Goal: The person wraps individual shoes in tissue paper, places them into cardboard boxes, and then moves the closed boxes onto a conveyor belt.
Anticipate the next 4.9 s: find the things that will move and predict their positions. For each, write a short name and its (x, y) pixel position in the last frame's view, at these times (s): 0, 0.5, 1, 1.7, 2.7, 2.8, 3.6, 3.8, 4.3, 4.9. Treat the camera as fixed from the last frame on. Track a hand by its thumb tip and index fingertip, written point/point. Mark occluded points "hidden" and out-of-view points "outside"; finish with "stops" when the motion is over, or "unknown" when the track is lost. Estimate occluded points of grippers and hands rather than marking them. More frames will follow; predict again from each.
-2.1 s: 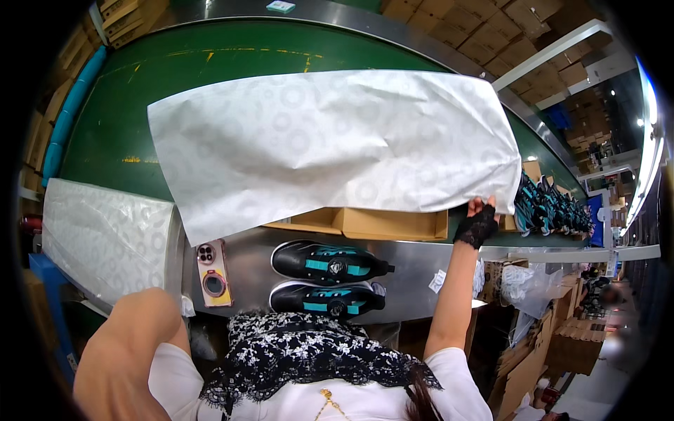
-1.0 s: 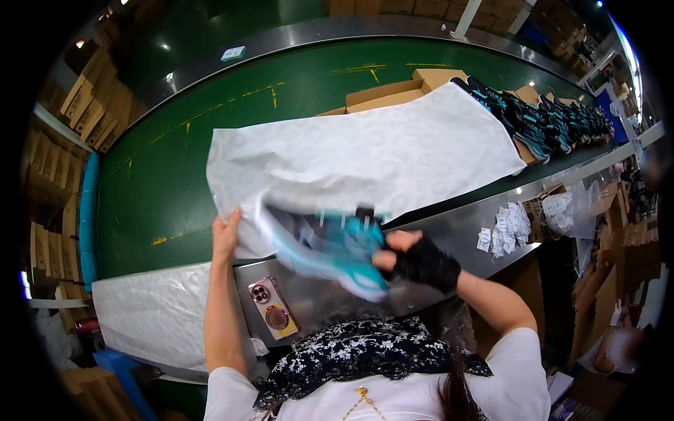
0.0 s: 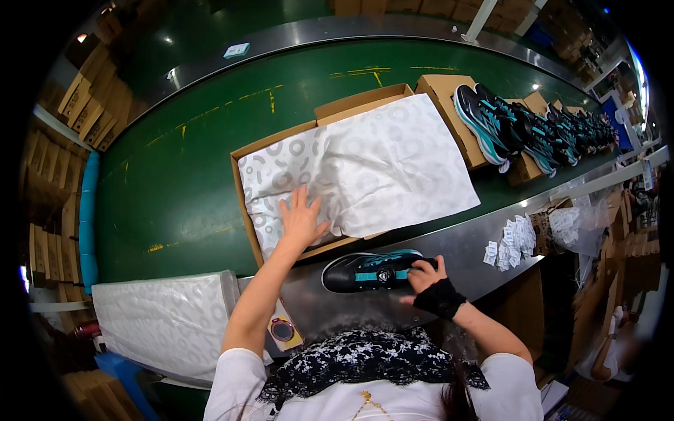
black and teal sneaker: (377, 273) (308, 259) (310, 188) hidden hidden hidden hidden hidden hidden hidden
brown cardboard shoebox: (311, 189) (311, 189) (311, 189) (311, 194) (181, 380) (184, 383) outside outside hidden hidden
black and teal sneaker: (480, 126) (480, 126) (480, 126) (480, 126) (480, 126) (480, 126) (481, 194) (474, 264) (418, 287) (405, 307)
black and teal sneaker: (499, 114) (499, 114) (499, 114) (499, 114) (499, 114) (499, 114) (518, 172) (513, 224) (457, 257) (456, 268)
brown cardboard shoebox: (444, 111) (444, 111) (444, 111) (444, 111) (444, 111) (444, 111) (444, 111) (444, 111) (444, 111) (470, 119)
left hand: (327, 225)/(317, 199) (328, 272)/(301, 234) (315, 186)/(316, 191) (286, 219)/(284, 216) (206, 417)/(206, 398) (207, 416)/(213, 398) (408, 246)/(400, 237) (470, 209)/(456, 199) (415, 247)/(403, 236) (441, 245)/(420, 221)
right hand: (406, 289)/(413, 280) (369, 271)/(359, 262) (386, 263)/(385, 255) (386, 226)/(365, 212) (439, 205)/(439, 185) (450, 194)/(453, 177) (510, 204)/(509, 173) (512, 257)/(507, 219) (452, 293)/(457, 273) (462, 160)/(470, 134)

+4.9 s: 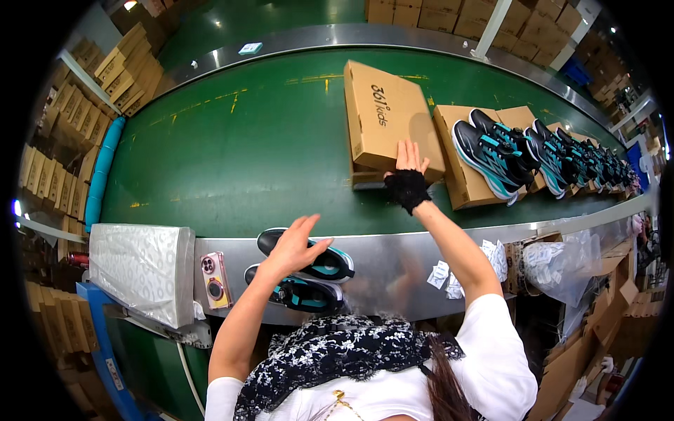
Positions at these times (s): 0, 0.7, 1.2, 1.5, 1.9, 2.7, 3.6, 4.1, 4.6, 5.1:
black and teal sneaker: (300, 294) (300, 294) (300, 294) (300, 294) (300, 294) (300, 294) (300, 294) (279, 292) (277, 158) (259, 160)
black and teal sneaker: (314, 258) (294, 261) stops
brown cardboard shoebox: (390, 124) (304, 179) (190, 178) stops
small white desiccant packet: hidden (428, 269) (371, 213) (271, 176) (271, 176) (271, 176) (271, 176) (271, 176) hidden hidden
white patterned tissue sheet: hidden hidden hidden hidden hidden (257, 139) (385, 177) (358, 158) (250, 183) (249, 162)
left hand: (329, 241)/(316, 216) (263, 227)/(259, 220) (161, 235)/(160, 230) (160, 231)/(159, 226) (152, 232)/(153, 227) (253, 147)/(259, 153) (189, 221)/(187, 204) (215, 187)/(212, 190) (202, 214)/(188, 192) (170, 160)/(176, 160)
right hand: (392, 170)/(400, 143) (420, 272)/(425, 266) (368, 232)/(373, 214) (155, 330)/(123, 313) (111, 388)/(64, 338) (275, 179)/(268, 175) (482, 189)/(491, 191) (317, 312)/(319, 310) (312, 227)/(320, 222) (273, 186)/(285, 190)

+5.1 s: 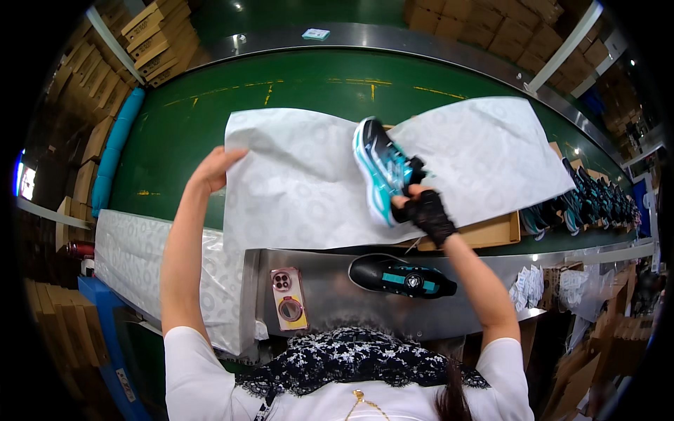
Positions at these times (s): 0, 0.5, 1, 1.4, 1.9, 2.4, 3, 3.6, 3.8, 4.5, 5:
black and teal sneaker: (402, 277) (402, 277) (396, 278) (357, 247) (281, 186) (330, 170) (365, 177) hidden hidden hidden hidden
brown cardboard shoebox: (463, 234) (463, 234) (463, 234) (463, 234) (463, 234) (463, 234) (359, 174) (356, 178) (342, 206) (163, 328) outside
white patterned tissue sheet: (379, 174) (380, 182) (378, 176) (360, 171) (360, 171) (360, 171) (360, 171) hidden hidden hidden hidden
black and teal sneaker: (511, 194) (511, 194) (511, 194) (511, 194) (511, 194) (511, 194) (511, 194) (511, 194) (511, 194) (514, 193) (513, 226)
black and teal sneaker: (529, 176) (529, 176) (529, 176) (529, 176) (529, 176) (529, 176) (529, 176) (529, 176) (529, 176) (537, 177) (535, 223)
left hand: (250, 152)/(255, 152) (339, 200)/(336, 181) (353, 201)/(345, 173) (344, 281)/(333, 228) (280, 224)/(254, 197) (318, 169)/(328, 179) (327, 185)/(332, 189) (310, 180)/(330, 187) (282, 179)/(316, 182) (163, 358)/(177, 342) (361, 271)/(355, 262)
right hand: (393, 200)/(403, 206) (408, 233)/(417, 215) (416, 302)/(423, 292) (385, 271)/(382, 256) (355, 200)/(347, 192) (326, 278)/(327, 262) (413, 226)/(425, 207) (403, 215)/(383, 195) (433, 198)/(431, 166) (509, 225)/(516, 211) (516, 232)/(527, 220)

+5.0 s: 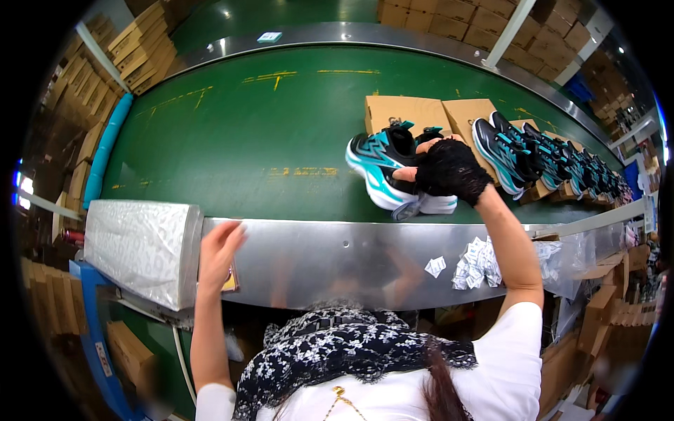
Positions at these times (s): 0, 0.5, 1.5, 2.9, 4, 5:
black and teal sneaker: (385, 168) (320, 245) (305, 275) (305, 275) (305, 275) (296, 275)
black and teal sneaker: (432, 168) (350, 206) (307, 236) stops
brown cardboard shoebox: (405, 121) (405, 121) (389, 157) (223, 125) stops
white patterned tissue sheet: hidden hidden hidden (134, 245) (289, 120) (402, 167)
left hand: (238, 229)/(239, 224) (315, 191)/(310, 192) (323, 206)/(315, 203) (172, 257)/(149, 248) (328, 145)/(328, 115) (255, 170)/(258, 170)
right hand: (400, 179)/(424, 169) (351, 255)/(366, 224) (428, 185)/(446, 174) (308, 404)/(262, 380) (367, 139)/(372, 139) (329, 295)/(334, 292)

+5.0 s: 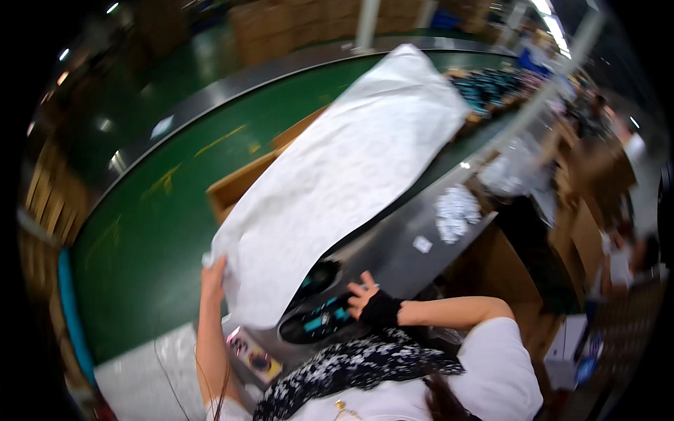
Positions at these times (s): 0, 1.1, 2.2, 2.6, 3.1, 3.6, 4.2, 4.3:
black and teal sneaker: (319, 276) (319, 276) (245, 267) (247, 229) hidden hidden hidden hidden
brown cardboard shoebox: (242, 187) (242, 187) (242, 187) (242, 187) (257, 222) (252, 220) (147, 321) (140, 351)
white patterned tissue sheet: (337, 179) (267, 201) (265, 213) (265, 213) hidden hidden hidden hidden
left hand: (222, 257)/(223, 254) (239, 255)/(231, 241) (240, 306)/(219, 281) (234, 230)/(238, 232) (203, 259)/(215, 256) (206, 246)/(225, 244) (141, 394)/(146, 372) (156, 410)/(159, 392)
right hand: (356, 315)/(358, 310) (304, 253)/(309, 229) (291, 289)/(273, 281) (324, 299)/(322, 288) (316, 248)/(295, 233) (302, 223)/(270, 203) (313, 264)/(294, 244) (327, 263)/(310, 245)

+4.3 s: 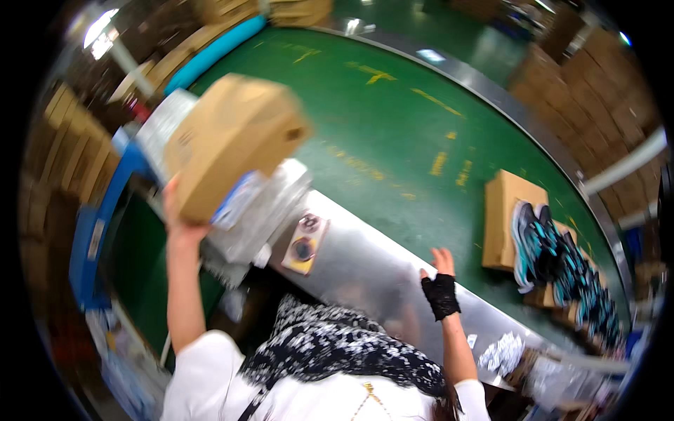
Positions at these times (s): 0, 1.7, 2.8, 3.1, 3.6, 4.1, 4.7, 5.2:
black and teal sneaker: (527, 245) (527, 245) (522, 236) (505, 286) (414, 300) (400, 318) stops
black and teal sneaker: (548, 242) (548, 242) (545, 235) (538, 275) (450, 275) (431, 287) (411, 281) (411, 281)
brown cardboard shoebox: (508, 221) (508, 221) (508, 221) (508, 221) (508, 221) (512, 215) (448, 210) (443, 206)
small white desiccant packet: (471, 341) (471, 341) (471, 341) (471, 341) (471, 341) (471, 341) (480, 349) (443, 233)
white patterned tissue sheet: hidden (227, 192) (227, 192) (227, 192) (227, 192) (227, 192) (227, 192) (213, 189)

